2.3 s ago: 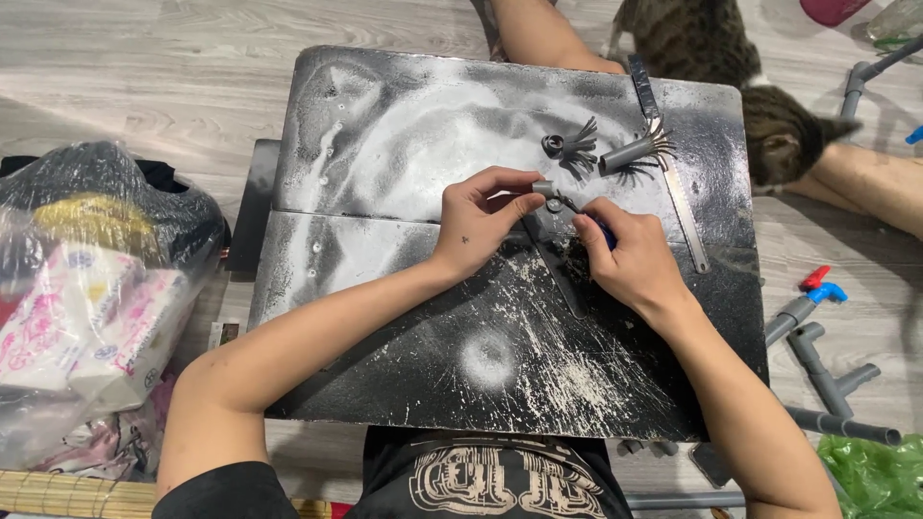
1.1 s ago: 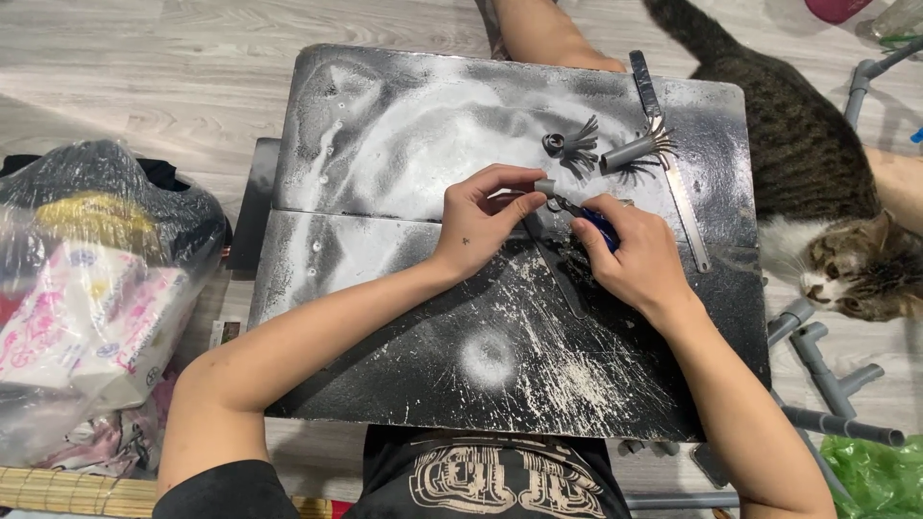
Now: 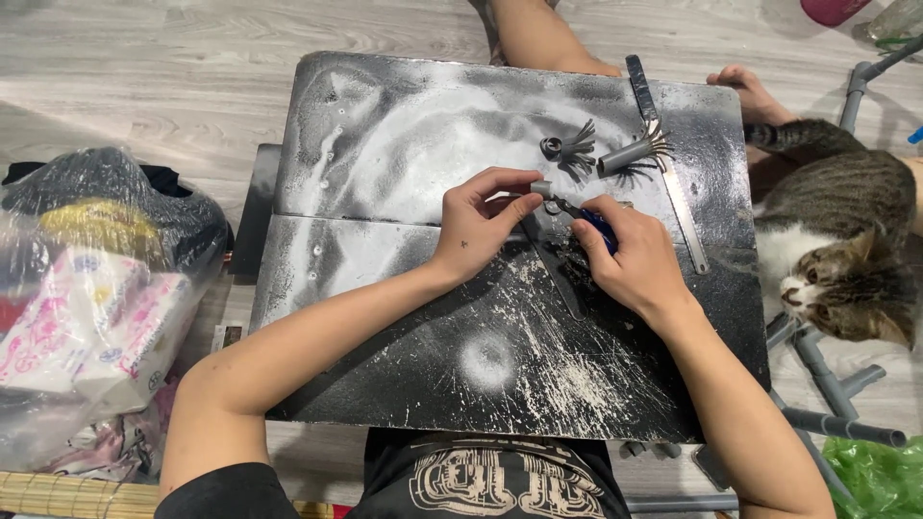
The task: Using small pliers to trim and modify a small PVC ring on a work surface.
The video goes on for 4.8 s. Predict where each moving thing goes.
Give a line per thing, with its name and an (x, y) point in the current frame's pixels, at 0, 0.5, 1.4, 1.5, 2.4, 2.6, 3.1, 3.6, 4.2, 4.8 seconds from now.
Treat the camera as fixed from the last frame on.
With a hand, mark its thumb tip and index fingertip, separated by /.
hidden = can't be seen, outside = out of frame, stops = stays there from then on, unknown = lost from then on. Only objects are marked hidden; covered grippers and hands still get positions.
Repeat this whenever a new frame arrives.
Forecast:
left hand: (543, 195)/(541, 174) (542, 194)/(543, 174) (545, 196)/(541, 176) (544, 196)/(541, 175) (544, 195)/(540, 173) (545, 194)/(541, 174) (545, 196)/(543, 177) (540, 198)/(537, 179) (545, 204)/(530, 191) (532, 194)/(527, 169)
right hand: (579, 218)/(580, 219) (578, 219)/(580, 219) (578, 217)/(580, 225) (575, 219)/(579, 226) (573, 218)/(582, 214) (574, 218)/(583, 214) (573, 219)/(583, 216) (572, 218)/(583, 214) (573, 218)/(591, 211) (578, 219)/(601, 201)

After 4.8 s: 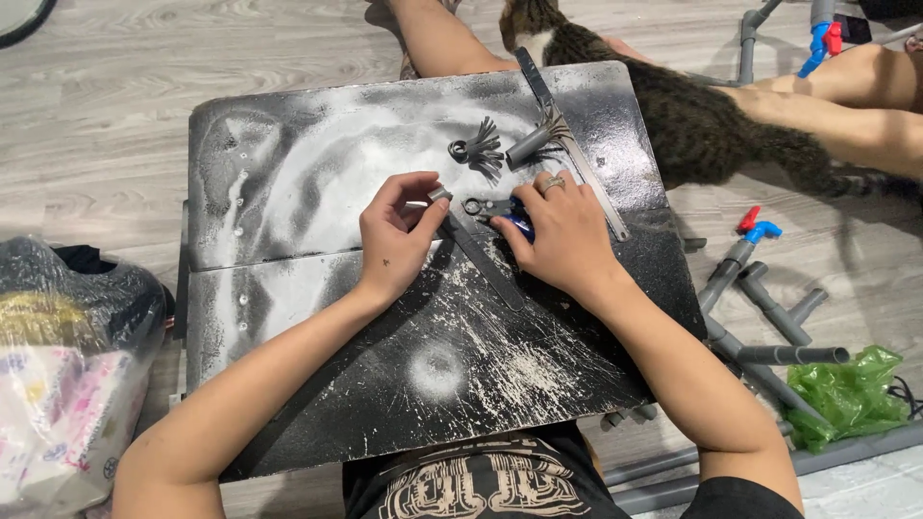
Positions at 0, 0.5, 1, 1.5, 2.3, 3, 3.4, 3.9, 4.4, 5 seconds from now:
short gray PVC tube piece: (440, 195) (447, 219) (476, 225) (477, 228) (476, 231) (459, 220) (427, 223) (462, 227) (456, 202) (450, 195)
left hand: (446, 201)/(437, 178) (457, 214)/(461, 208) (474, 227)/(478, 222) (473, 224)/(476, 224) (474, 228)/(473, 229) (459, 218)/(464, 221) (446, 202)/(448, 207) (480, 232)/(479, 209) (457, 206)/(464, 181) (455, 204)/(453, 177)
right hand: (497, 216)/(517, 195) (498, 229)/(505, 199) (476, 235)/(481, 219) (474, 235)/(483, 232) (484, 226)/(487, 231) (492, 222)/(486, 211) (494, 215)/(488, 193) (494, 225)/(494, 168) (513, 244)/(518, 209) (505, 222)/(502, 205)

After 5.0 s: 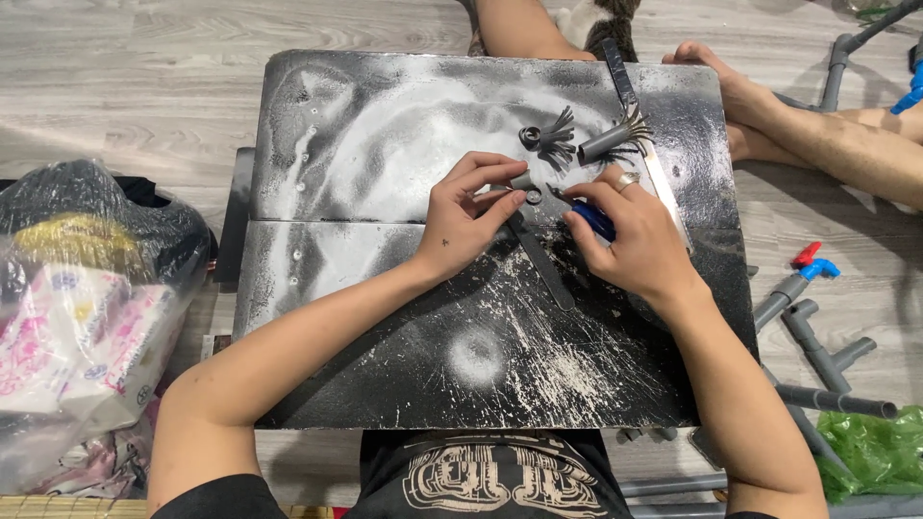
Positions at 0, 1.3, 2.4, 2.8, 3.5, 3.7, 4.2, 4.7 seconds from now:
short gray PVC tube piece: (521, 180) (526, 183) (527, 185) (528, 188) (515, 176) (515, 177) (489, 164) (500, 173)
small dark PVC ring: (534, 196) (534, 196) (534, 196) (534, 196) (534, 196) (534, 196) (534, 196) (539, 220)
left hand: (523, 190)/(527, 162) (528, 192)/(528, 168) (528, 192)/(528, 169) (530, 196)/(525, 174) (521, 188)/(516, 161) (519, 190)/(514, 165) (487, 164)/(502, 145) (490, 166)/(510, 167)
right hand: (572, 216)/(570, 198) (560, 219)/(568, 198) (558, 221)/(565, 203) (558, 217)/(564, 204) (569, 210)/(567, 184) (569, 209)/(570, 188) (563, 208)/(550, 185) (544, 219)/(545, 217)

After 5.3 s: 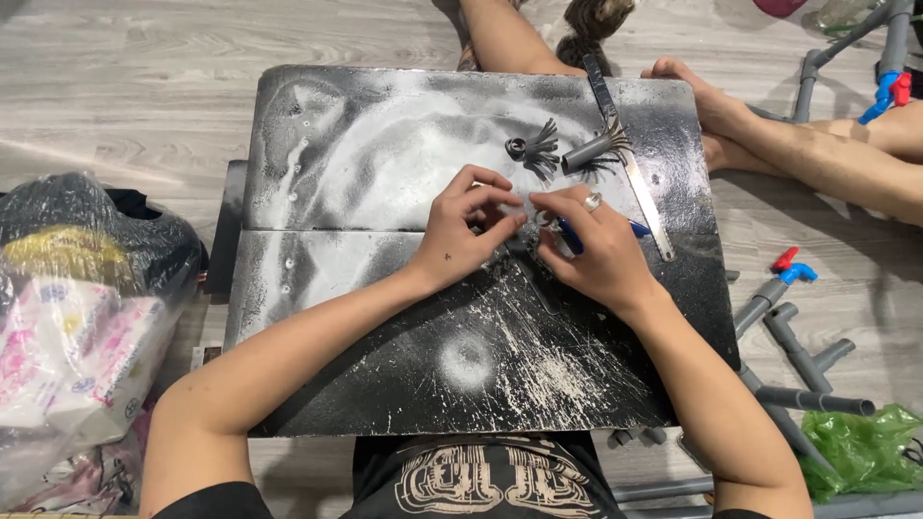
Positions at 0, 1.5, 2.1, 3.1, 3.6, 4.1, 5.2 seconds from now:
short gray PVC tube piece: (492, 215) (495, 225) hidden hidden hidden (481, 230) (479, 228)
small dark PVC ring: (542, 219) (527, 230) (526, 227) (528, 225) (541, 224) stops
left hand: (519, 214)/(520, 202) (522, 218)/(520, 224) (519, 214)/(520, 222) (519, 212)/(520, 225) (520, 213)/(523, 211) (527, 220)/(530, 218) (509, 212)/(516, 217)
right hand: (547, 230)/(531, 193) (541, 232)/(537, 225) (533, 232)/(531, 222) (541, 233)/(536, 231) (548, 232)/(546, 222) stops

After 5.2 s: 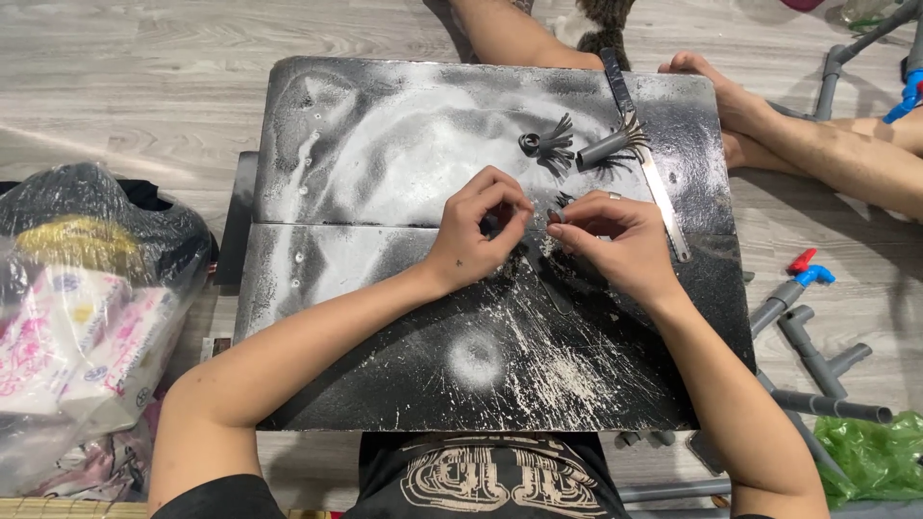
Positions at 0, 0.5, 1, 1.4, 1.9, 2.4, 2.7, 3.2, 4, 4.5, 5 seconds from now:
short gray PVC tube piece: (492, 223) (495, 226) hidden hidden hidden hidden hidden hidden (523, 202) (535, 209) (539, 220)
small dark PVC ring: (554, 218) (550, 220) (545, 222) (544, 223) (547, 225) (550, 224) (551, 225) (559, 210) (572, 187) stops
left hand: (524, 208)/(530, 213) (541, 218)/(541, 216) (541, 219)/(540, 220) (543, 220)/(542, 223) (545, 227)/(545, 227) (541, 225)/(542, 225) (542, 223)/(540, 225) (541, 217)/(538, 220) (524, 209)/(544, 184) (539, 214)/(539, 196) (536, 215)/(541, 208)
right hand: (554, 232)/(558, 220) (552, 233)/(553, 219) (554, 227)/(551, 213) (548, 233)/(551, 226) (552, 232)/(556, 223) (559, 223)/(557, 218) (560, 225)/(559, 219) (570, 219)/(570, 213) (582, 230)/(588, 202) (579, 229)/(590, 191) (580, 227)/(605, 204)

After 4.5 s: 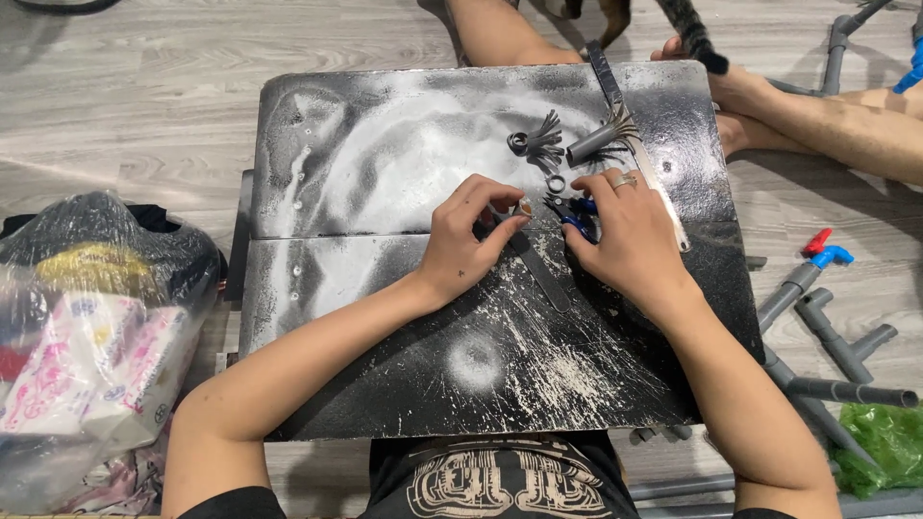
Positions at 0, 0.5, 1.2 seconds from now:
left hand: (525, 213)/(523, 196) (522, 214)/(527, 208) (511, 198)/(517, 192)
right hand: (569, 226)/(577, 187) (570, 223)/(594, 199) (575, 208)/(577, 195)

